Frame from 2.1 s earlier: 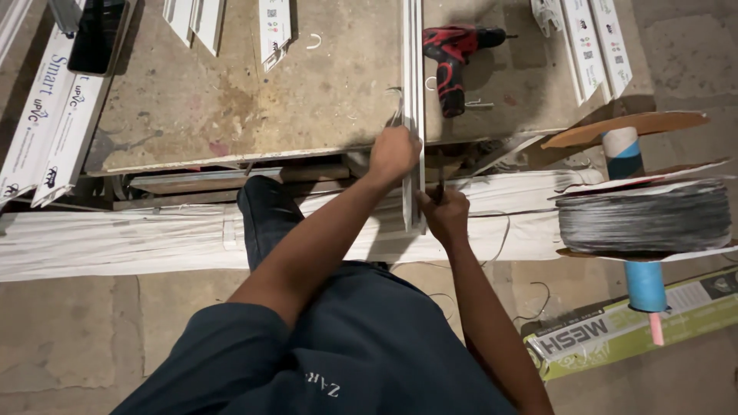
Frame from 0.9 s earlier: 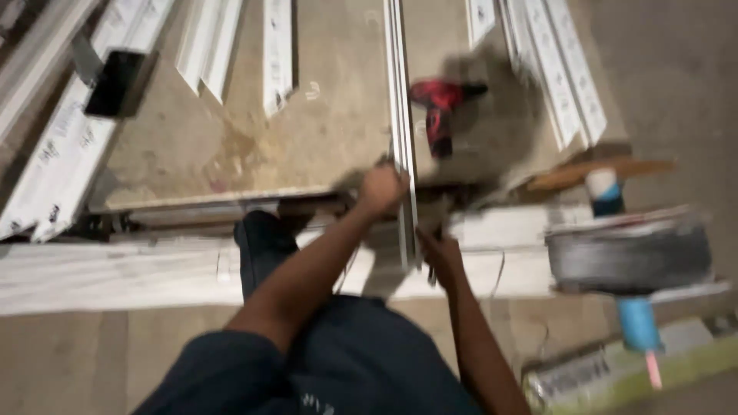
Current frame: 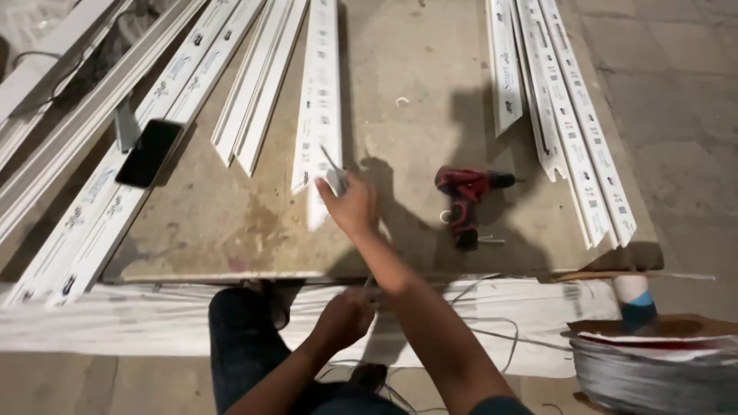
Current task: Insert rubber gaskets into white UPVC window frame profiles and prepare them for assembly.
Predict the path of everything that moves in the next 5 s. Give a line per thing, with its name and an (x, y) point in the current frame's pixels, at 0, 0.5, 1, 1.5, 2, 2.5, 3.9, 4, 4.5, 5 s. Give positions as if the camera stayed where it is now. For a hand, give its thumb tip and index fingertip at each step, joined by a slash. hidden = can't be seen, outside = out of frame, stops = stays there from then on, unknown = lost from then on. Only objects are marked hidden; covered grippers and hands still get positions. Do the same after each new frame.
white mitred UPVC profile: (327, 90) (309, 134) stops
white mitred UPVC profile: (504, 52) (489, 25) (471, 32) (417, 141) (370, 222) (381, 247) (410, 239) (414, 240) (441, 223) (457, 229)
utility knife: (333, 171) (495, 107) (472, 95) (432, 244) (430, 315) (441, 349) (446, 340) (446, 340) (514, 375) (517, 381)
grey gasket strip: (369, 284) (375, 207) (376, 211) (371, 224) (346, 274) (393, 384) (427, 376) (423, 362) (456, 389) (460, 392)
left hand: (374, 305)/(371, 303) (377, 254)/(371, 246) (374, 261)/(373, 249) (392, 276)/(389, 267) (391, 295)/(397, 296) (393, 300)/(399, 299) (404, 280)/(431, 296) (406, 278)/(435, 296) (448, 287)/(455, 292) (452, 281)/(464, 287)
right hand: (324, 183)/(342, 175) (488, 115)/(514, 118) (453, 110)/(466, 122) (405, 248)/(412, 254) (423, 300)/(409, 317) (414, 349)/(411, 354) (426, 341)/(426, 332) (425, 342)/(425, 336) (489, 360)/(482, 351) (486, 363)/(480, 361)

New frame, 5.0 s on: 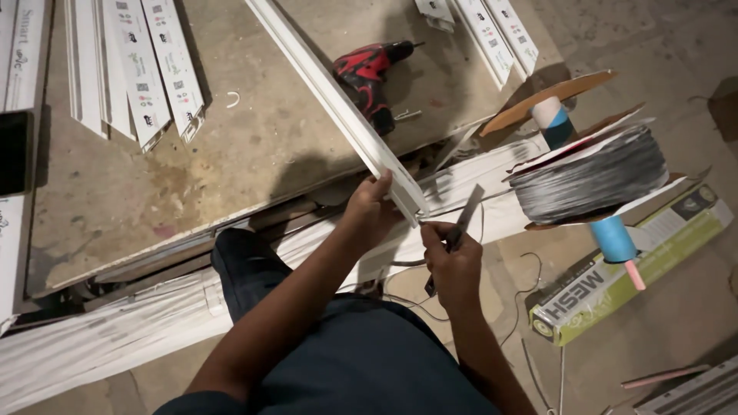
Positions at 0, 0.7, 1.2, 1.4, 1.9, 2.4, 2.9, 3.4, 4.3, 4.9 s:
white mitred UPVC profile: (329, 95) (327, 91) (326, 91) (327, 89) (330, 100) (318, 105) (311, 106) (310, 104) (309, 119) (317, 125)
utility knife: (457, 234) (459, 236) (455, 236) (453, 235) (446, 232) (435, 222) (389, 226) (384, 227) (379, 241) (389, 258)
grey gasket strip: (411, 262) (410, 263) (409, 263) (408, 265) (403, 265) (390, 254) (375, 261) (370, 259) (369, 260) (374, 249)
left hand: (384, 170)/(401, 174) (383, 169)/(402, 174) (382, 168)/(406, 174) (382, 167)/(406, 174) (379, 189)/(391, 179) (387, 220)/(392, 203) (361, 215)/(362, 212) (328, 157)/(334, 162) (314, 136)/(314, 146) (320, 140)/(316, 148)
right hand: (426, 228)/(423, 230) (426, 230)/(423, 231) (422, 230)/(420, 230) (419, 230)/(417, 227) (412, 235)/(423, 230) (416, 211)/(414, 211) (374, 200)/(368, 213) (367, 203)/(367, 218) (362, 218)/(363, 231) (376, 221)/(368, 232)

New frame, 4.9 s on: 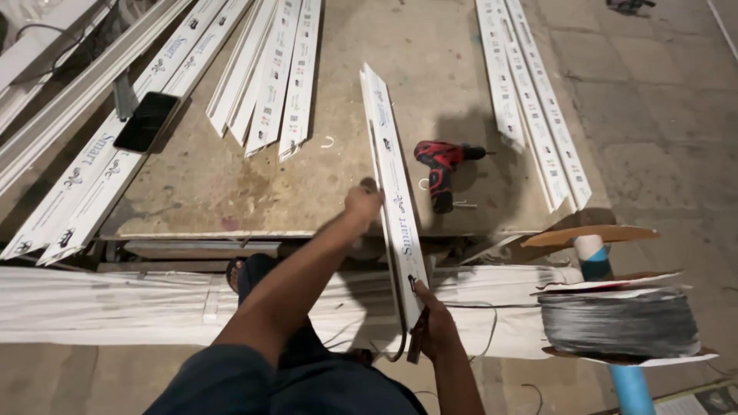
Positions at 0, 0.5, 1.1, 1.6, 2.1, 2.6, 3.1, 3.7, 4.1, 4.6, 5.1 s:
white mitred UPVC profile: (391, 184) (394, 192) (392, 195) (390, 195) (287, 202) (216, 203) (238, 219) (226, 224) (238, 218) (246, 218) (241, 225)
utility knife: (420, 323) (431, 313) (441, 305) (448, 310) (438, 248) (369, 209) (435, 269) (385, 225) (413, 265) (448, 304) (402, 264)
grey gasket strip: (398, 311) (394, 288) (397, 272) (402, 271) (373, 246) (327, 207) (388, 240) (370, 234) (400, 210) (371, 191) (359, 270)
left hand: (384, 197)/(378, 202) (379, 164)/(374, 166) (377, 169)/(373, 169) (374, 178)/(369, 176) (273, 202)/(265, 206) (316, 215)/(308, 184) (336, 255)/(349, 245) (335, 264)/(356, 250) (342, 249)/(365, 234) (343, 247)/(362, 231) (339, 273)/(357, 261)
right hand: (419, 283)/(407, 291) (422, 304)/(412, 314) (431, 309)/(419, 307) (438, 313)/(426, 313) (422, 266)/(434, 262) (359, 230)/(372, 212) (439, 237)/(424, 252) (394, 229)/(392, 223) (408, 269)/(403, 279) (435, 308)/(432, 316) (383, 281)/(393, 255)

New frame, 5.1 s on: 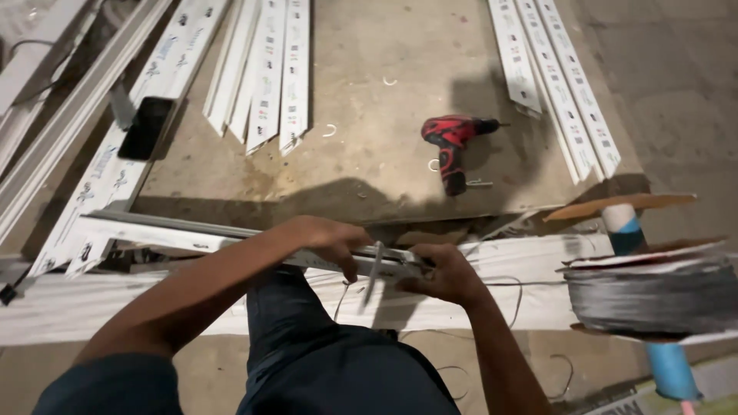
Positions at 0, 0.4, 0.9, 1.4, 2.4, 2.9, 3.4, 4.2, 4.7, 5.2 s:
white mitred UPVC profile: (248, 242) (250, 239) (424, 193) (418, 182) (406, 186) (414, 188) (504, 200) (353, 106) stops
utility knife: (417, 265) (433, 233) (454, 188) (479, 136) (480, 155) (408, 213) (423, 158) (445, 77) (441, 262) (454, 275)
grey gasket strip: (374, 274) (391, 226) (413, 234) (476, 128) (420, 218) hidden hidden (364, 306) (418, 241) (429, 313)
left hand: (353, 281)/(371, 264) (361, 266)/(361, 248) (436, 158)/(435, 172) (437, 107)/(439, 141) (445, 120)/(444, 125) (465, 113)/(454, 107) (350, 144)/(345, 142) (366, 300)/(373, 300) (404, 284)/(405, 301) (382, 260)/(387, 279)
right hand: (398, 285)/(407, 256) (418, 275)/(420, 263) (473, 188)/(463, 186) (453, 137)/(455, 152) (437, 167)/(443, 174) (377, 211)/(386, 211) (577, 176)/(569, 192) (429, 88)/(430, 105) (421, 267)/(414, 261) (513, 389)/(524, 388)

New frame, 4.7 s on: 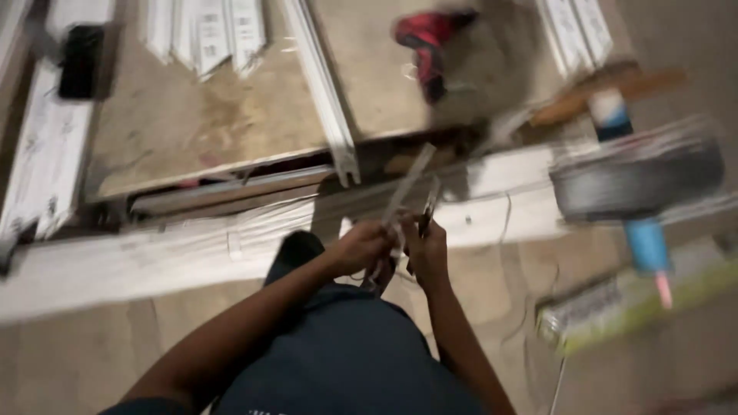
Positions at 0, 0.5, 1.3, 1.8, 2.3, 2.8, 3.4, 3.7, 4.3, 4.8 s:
white mitred UPVC profile: (317, 69) (317, 69) (317, 69) (320, 85) (309, 79) (311, 80) (331, 70) (328, 64) (365, 55) (363, 54)
utility knife: (428, 211) (441, 223) (464, 246) (476, 232) (467, 226) (440, 222) (452, 224) (460, 218) (455, 200) (450, 204)
grey gasket strip: (404, 190) (418, 260) (436, 256) (429, 214) (423, 206) (413, 205) (432, 204) (433, 204) (431, 197) (429, 196)
left hand: (391, 234)/(392, 251) (365, 213)/(372, 232) (441, 305)/(440, 328) (364, 163)/(351, 177) (330, 192)/(355, 184) (342, 183)/(352, 187) (356, 173)/(367, 170) (365, 162)/(371, 167) (386, 145)/(433, 147) (383, 143)/(434, 144)
right hand: (406, 217)/(400, 211) (499, 322)/(510, 321) (439, 252)/(431, 250) (445, 238)/(453, 238) (440, 225)/(438, 219) (425, 224)/(421, 220) (438, 219)/(436, 217) (439, 214)/(437, 215) (431, 200)/(432, 201) (432, 201)/(436, 205)

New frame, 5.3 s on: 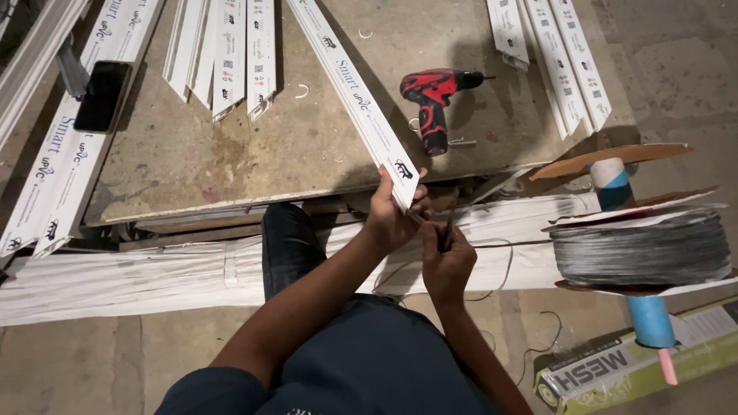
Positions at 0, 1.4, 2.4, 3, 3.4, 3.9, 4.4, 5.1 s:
white mitred UPVC profile: (351, 86) (328, 89) (338, 105) (344, 119) (353, 130) (381, 155) (386, 163) (328, 162)
utility knife: (447, 228) (424, 203) (415, 209) (416, 232) (424, 248) (461, 275) (464, 278) (497, 237)
grey gasket strip: (419, 219) (389, 240) (399, 257) (405, 273) (417, 287) (441, 292) (442, 289) (442, 314)
left hand: (378, 167)/(425, 172) (386, 208)/(397, 202) (390, 215)/(389, 211) (393, 228)/(394, 240) (355, 133)/(354, 140) (364, 125)/(363, 130) (367, 130)/(367, 136) (298, 164)/(319, 163)
right hand: (427, 224)/(428, 231) (404, 194)/(398, 202) (398, 192)/(391, 200) (401, 213)/(398, 227) (410, 225)/(407, 235) (450, 260)/(445, 269) (456, 267)/(448, 276) (477, 260)/(478, 251)

